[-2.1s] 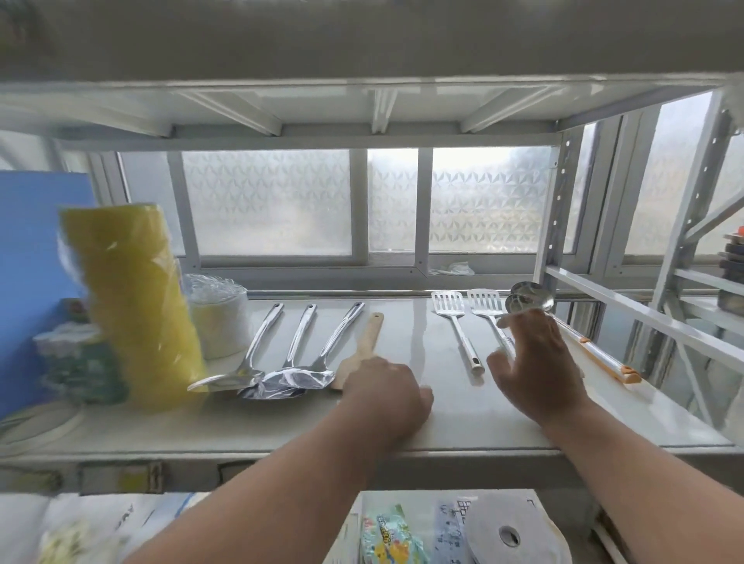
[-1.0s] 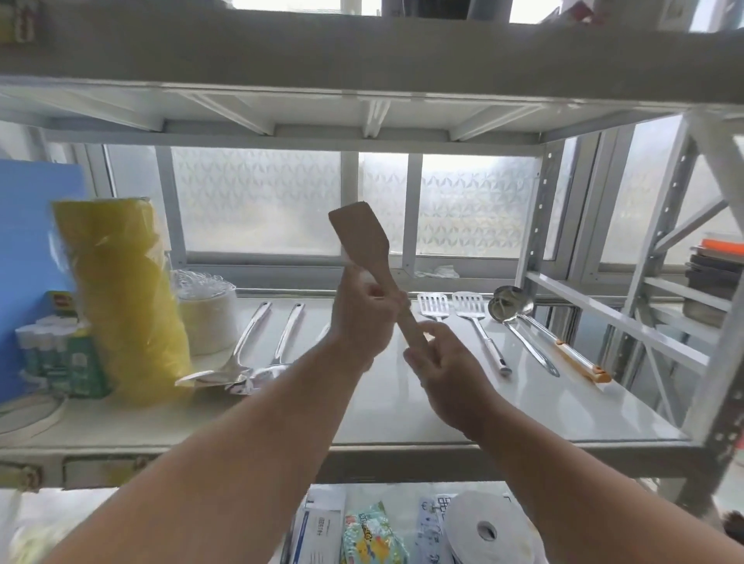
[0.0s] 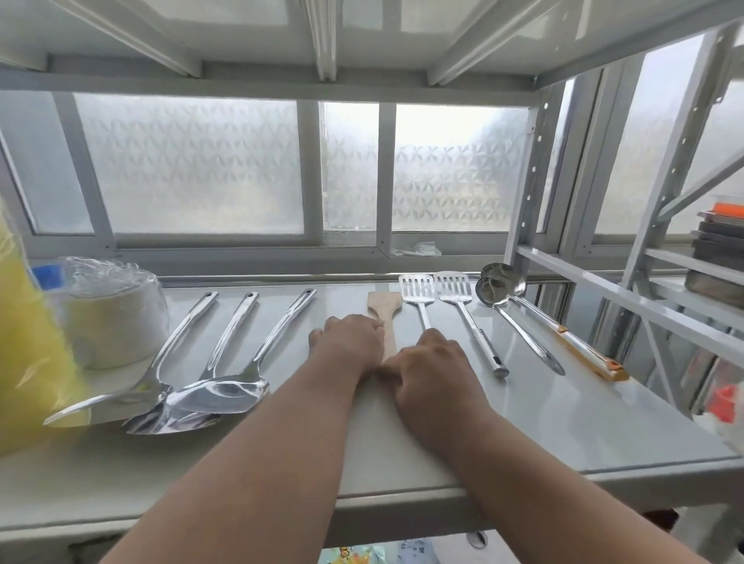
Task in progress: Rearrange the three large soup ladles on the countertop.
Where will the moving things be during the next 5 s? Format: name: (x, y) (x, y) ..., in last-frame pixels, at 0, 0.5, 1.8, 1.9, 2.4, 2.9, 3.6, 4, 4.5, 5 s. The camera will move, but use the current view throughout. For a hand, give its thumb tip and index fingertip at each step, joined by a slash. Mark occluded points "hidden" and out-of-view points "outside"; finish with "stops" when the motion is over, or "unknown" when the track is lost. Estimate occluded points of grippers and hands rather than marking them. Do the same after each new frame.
steel ladle with shovel-shaped head: (263, 355) (263, 355) (263, 355) (263, 355) (263, 355) (261, 368) (276, 307) (291, 337) (313, 320) (322, 319)
left hand: (379, 328)/(384, 320) (381, 328)/(388, 326) (383, 322)/(386, 316) (383, 321)/(386, 318) (346, 314)/(344, 310) (260, 430)/(260, 387) (252, 292)/(255, 281) (312, 352)/(327, 354) (329, 329)/(328, 343) (333, 325)/(340, 333)
right hand: (405, 374)/(385, 380) (404, 366)/(403, 369) (423, 369)/(411, 349) (420, 368)/(411, 349) (411, 381)/(389, 371) (369, 415)/(337, 397) (381, 391)/(394, 378) (337, 391)/(335, 377) (320, 384)/(322, 393) (326, 364)/(327, 384)

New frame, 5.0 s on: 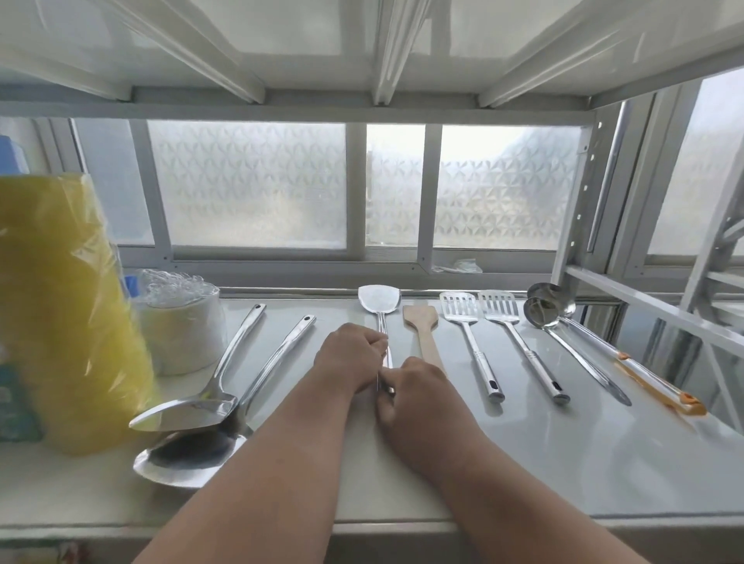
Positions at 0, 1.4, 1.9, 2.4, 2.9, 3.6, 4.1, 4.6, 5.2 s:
steel ladle with shovel-shaped head: (382, 337) (385, 341) (385, 341) (368, 349) stops
steel ladle with shovel-shaped head: (250, 395) (250, 395) (250, 395) (281, 351) (270, 399) (191, 408) (217, 393) (234, 520) (305, 446)
steel ladle with shovel-shaped head: (219, 372) (219, 372) (219, 372) (219, 372) (207, 365) (217, 337) (262, 305) (257, 399) (304, 298)
left hand: (382, 342)/(389, 350) (382, 343)/(385, 366) (383, 343)/(389, 343) (287, 377)/(272, 369) (214, 420)/(240, 394) (141, 368)/(191, 364) (127, 357)/(182, 352) (82, 416)/(175, 404) (322, 405)/(325, 428)
right hand: (383, 382)/(384, 402) (383, 382)/(385, 402) (385, 393)/(387, 399) (391, 398)/(393, 361) (401, 458)/(379, 406) (366, 420)/(365, 312) (396, 358)/(332, 248) (360, 471)/(287, 368) (310, 392)/(293, 378)

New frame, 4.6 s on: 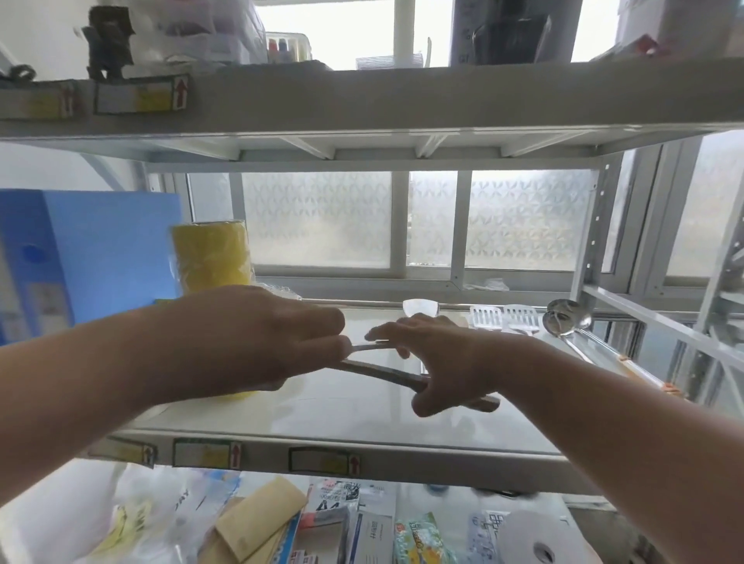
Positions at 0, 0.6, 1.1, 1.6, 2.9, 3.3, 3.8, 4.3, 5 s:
steel ladle with shovel-shaped head: (378, 372) (398, 365) (348, 369) (335, 370) (336, 337) stops
steel ladle with shovel-shaped head: (363, 348) (371, 295) (365, 336) (362, 364) (365, 328) (368, 328) stops
left hand: (281, 349)/(330, 342) (394, 358)/(390, 383) (364, 391)/(354, 404) (327, 388)/(334, 386) (340, 374)/(343, 357) (326, 366)/(330, 343) (326, 370)/(333, 348) (327, 374)/(324, 383) (331, 377)/(328, 367)
right hand: (415, 402)/(369, 340) (384, 356)/(371, 349) (342, 351)/(356, 386) (367, 386)/(361, 388) (367, 380)/(363, 377) (367, 375)/(363, 379) (370, 374)/(364, 374) (370, 376)/(363, 372) (364, 378)/(369, 362)

